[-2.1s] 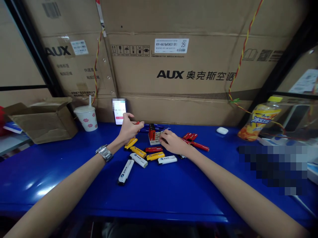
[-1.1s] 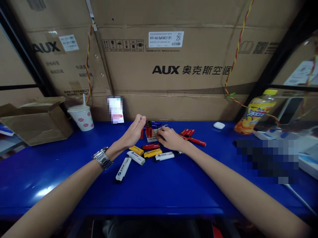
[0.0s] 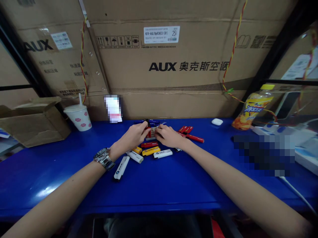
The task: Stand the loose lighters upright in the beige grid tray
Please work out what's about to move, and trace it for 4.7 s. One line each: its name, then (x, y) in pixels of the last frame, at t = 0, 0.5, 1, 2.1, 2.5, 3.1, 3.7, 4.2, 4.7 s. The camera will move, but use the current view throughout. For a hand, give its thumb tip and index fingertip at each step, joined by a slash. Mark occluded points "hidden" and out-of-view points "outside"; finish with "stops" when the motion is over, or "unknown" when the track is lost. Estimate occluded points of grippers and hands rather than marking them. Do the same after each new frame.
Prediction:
white lighter: (121, 168) (121, 168) (125, 163) (137, 137) (141, 129) (139, 126) (138, 121) (137, 120) (140, 123)
white lighter: (163, 153) (163, 153) (160, 153) (167, 118) (170, 120) (170, 120) (164, 121) (152, 121) (149, 123)
left hand: (149, 130)/(147, 132) (137, 152)/(124, 152) (128, 168)/(126, 164) (148, 120)/(147, 127) (142, 119)/(141, 136) (138, 120)/(138, 132) (137, 114)/(141, 123) (139, 119)/(140, 117) (142, 121)/(143, 118)
right hand: (156, 134)/(156, 135) (152, 136)/(154, 134) (164, 157)/(162, 152) (163, 115)/(168, 126) (162, 119)/(171, 126) (163, 121)/(171, 127) (161, 114)/(161, 120) (151, 118)/(154, 120) (148, 121)/(148, 118)

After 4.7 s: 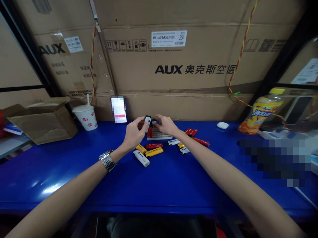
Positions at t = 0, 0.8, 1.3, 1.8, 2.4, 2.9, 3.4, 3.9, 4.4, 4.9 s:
white lighter: (147, 124) (155, 126) (154, 126) (153, 126) (153, 126) (153, 126) (153, 126) (153, 126) (153, 126) hidden
white lighter: (142, 158) (142, 158) (142, 158) (143, 158) (149, 129) (148, 125) (146, 128) (146, 127) (144, 125) (144, 125)
white lighter: (174, 142) (174, 142) (174, 142) (174, 142) (168, 130) (170, 124) (175, 127) (174, 129) (170, 129) (155, 127)
left hand: (148, 123)/(149, 119) (149, 124)/(149, 126) (152, 147)/(137, 147) (149, 160)/(139, 151) (152, 131)/(153, 131) (154, 124)/(147, 131) (154, 130)/(145, 134) (153, 129)/(145, 133) (151, 128)/(143, 129) (150, 128)/(143, 129)
right hand: (153, 122)/(153, 119) (158, 123)/(156, 124) (157, 127)/(153, 118) (166, 128)/(161, 126) (168, 133)/(169, 133) (166, 125)/(167, 125) (173, 115)/(172, 131) (174, 121)/(173, 131) (169, 119)/(167, 127) (156, 125)/(154, 124)

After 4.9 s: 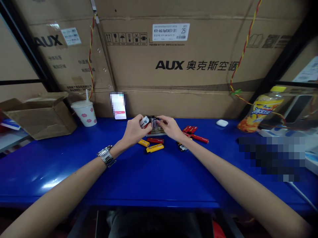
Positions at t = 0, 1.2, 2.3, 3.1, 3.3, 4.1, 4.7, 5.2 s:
white lighter: (144, 122) (157, 119) (153, 126) hidden hidden hidden hidden hidden
white lighter: (183, 147) (183, 147) (183, 147) (168, 135) (159, 131) (144, 122) (150, 126) (160, 126)
left hand: (150, 125)/(143, 126) (153, 123)/(151, 117) (149, 123)/(149, 119) (156, 127)/(154, 131) (164, 138)/(160, 129) (151, 121)/(144, 127) (154, 129)/(150, 128) (146, 119)/(144, 119)
right hand: (156, 121)/(154, 120) (160, 118)/(162, 118) (167, 131)/(160, 126) (165, 133)/(167, 129) (158, 131)/(161, 127) (162, 129)/(162, 131) (160, 130)/(159, 130) (164, 122)/(164, 124)

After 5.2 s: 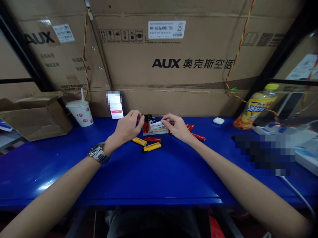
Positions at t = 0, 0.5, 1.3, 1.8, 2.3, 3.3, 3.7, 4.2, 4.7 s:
white lighter: (157, 125) (151, 127) stops
yellow lighter: (153, 147) (153, 147) (152, 147) (160, 122) (166, 121) (169, 124) (166, 122) (156, 118) (154, 118)
yellow lighter: (129, 132) (132, 131) (132, 118) (139, 117) (141, 117) (139, 124) (139, 124) (140, 124) (143, 124)
left hand: (143, 118)/(141, 118) (134, 131)/(129, 131) (136, 119)/(132, 121) (143, 119)/(139, 121) (146, 118)/(145, 118) (138, 116)/(137, 126) (138, 112)/(138, 128) (140, 114)/(141, 131) (141, 117)/(142, 128)
right hand: (161, 121)/(161, 122) (156, 125)/(154, 123) (148, 153)/(150, 145) (156, 123)/(159, 122) (159, 119)/(165, 124) (170, 115)/(170, 125) (165, 113)/(164, 123) (154, 116)/(160, 122) (157, 112)/(156, 115)

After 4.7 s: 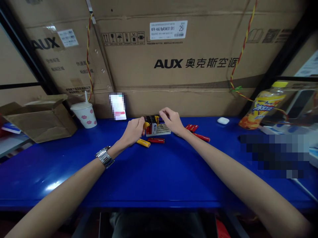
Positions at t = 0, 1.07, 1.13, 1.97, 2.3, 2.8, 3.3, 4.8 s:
yellow lighter: (146, 125) (163, 119) (161, 121) (158, 121) (158, 121) (158, 121) (158, 121) hidden
yellow lighter: hidden (130, 141) (131, 141) (138, 122) (137, 117) (141, 116) (139, 120) (143, 123)
yellow lighter: (143, 143) (143, 143) (143, 143) (139, 141) (149, 134) (159, 129) (168, 124) (159, 124)
left hand: (144, 118)/(145, 129) (139, 130)/(133, 133) (138, 132)/(131, 135) (138, 120)/(137, 120) (141, 120)/(139, 117) (146, 115)/(144, 114) (146, 118)/(140, 117) (147, 125)/(143, 118)
right hand: (159, 113)/(159, 116) (167, 116)/(169, 114) (164, 118)/(166, 116) (137, 144)/(145, 139) (147, 137)/(148, 134) unknown

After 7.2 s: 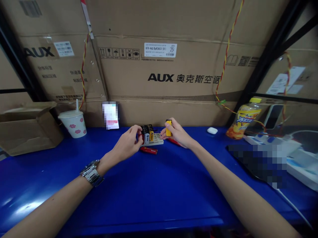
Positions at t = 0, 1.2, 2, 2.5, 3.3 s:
yellow lighter: (168, 128) (170, 128) (152, 137) (152, 137) hidden
red lighter: (149, 150) (149, 150) (152, 154) (152, 153) (149, 142)
red lighter: (174, 141) (174, 141) (172, 141) (172, 140) (163, 127)
left hand: (141, 136)/(143, 133) (140, 136)/(142, 134) (148, 152)/(151, 152) (149, 155)/(148, 149) (151, 141)/(144, 137)
right hand: (165, 123)/(166, 126) (168, 119)/(165, 127) (155, 136)/(152, 131) (172, 141)/(171, 138) (160, 127)/(164, 129)

